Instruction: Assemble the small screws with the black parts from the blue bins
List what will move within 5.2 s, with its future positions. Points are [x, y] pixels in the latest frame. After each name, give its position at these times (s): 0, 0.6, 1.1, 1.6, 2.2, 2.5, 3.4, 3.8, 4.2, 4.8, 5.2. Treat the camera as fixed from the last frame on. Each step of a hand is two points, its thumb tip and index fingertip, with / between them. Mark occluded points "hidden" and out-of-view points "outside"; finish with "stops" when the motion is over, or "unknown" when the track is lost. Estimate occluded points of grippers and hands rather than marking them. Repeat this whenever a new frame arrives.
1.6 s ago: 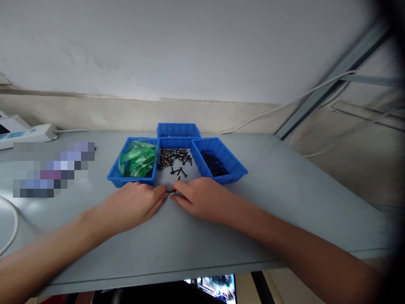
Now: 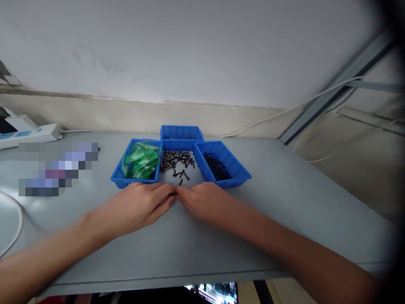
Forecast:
left hand: [172, 201]/[169, 200] [172, 200]/[171, 197] [169, 201]/[168, 200] [171, 201]/[165, 205] [169, 203]/[163, 205] [168, 202]/[162, 205] [165, 202]/[163, 201] [165, 202]/[163, 201] [166, 203]/[163, 203] [167, 198]/[163, 197] [164, 200]/[162, 200]

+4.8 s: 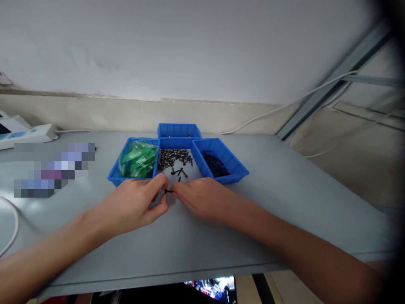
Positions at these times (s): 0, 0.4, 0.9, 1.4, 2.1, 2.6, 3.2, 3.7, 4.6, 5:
left hand: [165, 196]/[162, 195] [162, 198]/[160, 198] [162, 198]/[161, 195] [162, 200]/[161, 197] [162, 198]/[158, 197] [165, 199]/[160, 199] [167, 198]/[164, 197] [168, 200]/[171, 193] [166, 198]/[158, 202] [167, 198]/[165, 195]

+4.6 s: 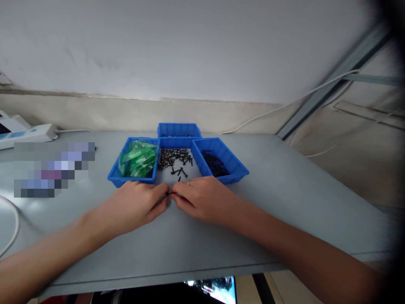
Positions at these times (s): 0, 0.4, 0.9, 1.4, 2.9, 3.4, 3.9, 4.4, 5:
left hand: [166, 198]/[158, 202] [167, 198]/[165, 195] [164, 201]/[166, 199] [169, 197]/[165, 198] [170, 209]/[170, 209] [166, 200]/[161, 203] [166, 200]/[163, 204] [169, 202]/[162, 204] [166, 198]/[160, 200]

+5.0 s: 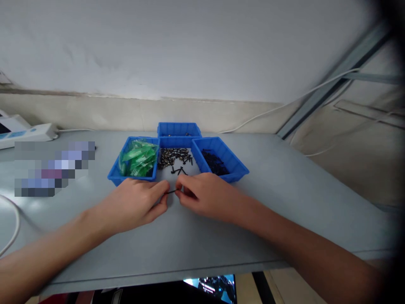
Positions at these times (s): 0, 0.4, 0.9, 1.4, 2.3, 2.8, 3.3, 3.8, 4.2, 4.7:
small black screw: [172, 192] [178, 201] [174, 194] [174, 194] [178, 198] [172, 188] [174, 186] [173, 183] hidden hidden
left hand: [166, 197]/[161, 199] [172, 207]/[170, 206] [167, 198]/[159, 203] [169, 200]/[165, 203] [169, 202]/[165, 206] [164, 192]/[162, 195] [166, 192]/[164, 195] [165, 191]/[165, 189] [168, 200]/[160, 205] [168, 208]/[161, 212]
right hand: [181, 195]/[184, 195] [177, 202]/[180, 203] [180, 197]/[183, 199] [174, 202]/[181, 201] [177, 201]/[182, 204] [180, 192]/[181, 191] [179, 189]/[179, 187] [186, 193]/[182, 193] [199, 160]/[208, 157] [176, 192]/[168, 181]

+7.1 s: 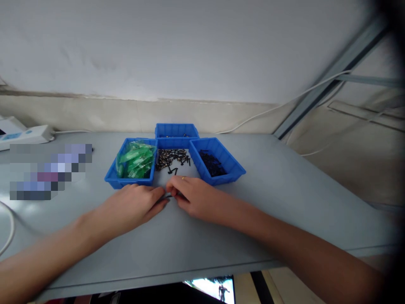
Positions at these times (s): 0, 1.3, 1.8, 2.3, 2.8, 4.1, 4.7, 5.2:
left hand: [165, 201]/[162, 200] [167, 202]/[158, 208] [166, 203]/[162, 206] [170, 200]/[169, 200] [168, 203]/[162, 206] stops
right hand: [178, 197]/[173, 199] [176, 199]/[178, 199] [173, 201]/[176, 201] [176, 196]/[177, 201] [172, 206]/[179, 203] [176, 198]/[179, 200] [176, 198]/[181, 200] [177, 200]/[180, 203]

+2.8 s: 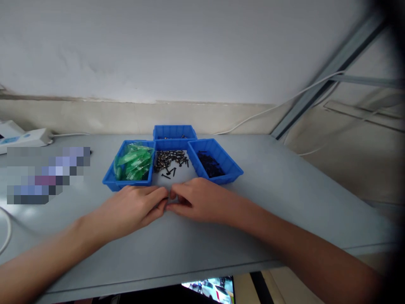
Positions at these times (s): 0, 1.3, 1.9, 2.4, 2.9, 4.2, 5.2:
left hand: [166, 204]/[160, 207] [164, 206]/[160, 208] [163, 204]/[155, 207] [165, 204]/[158, 207] [168, 211]/[172, 207] [165, 207]/[159, 211] [165, 206]/[159, 212]
right hand: [170, 207]/[177, 204] [174, 199]/[177, 201] [174, 199]/[179, 201] [175, 201]/[179, 204] [176, 201]/[179, 206] [172, 203]/[179, 205] [172, 203]/[178, 206]

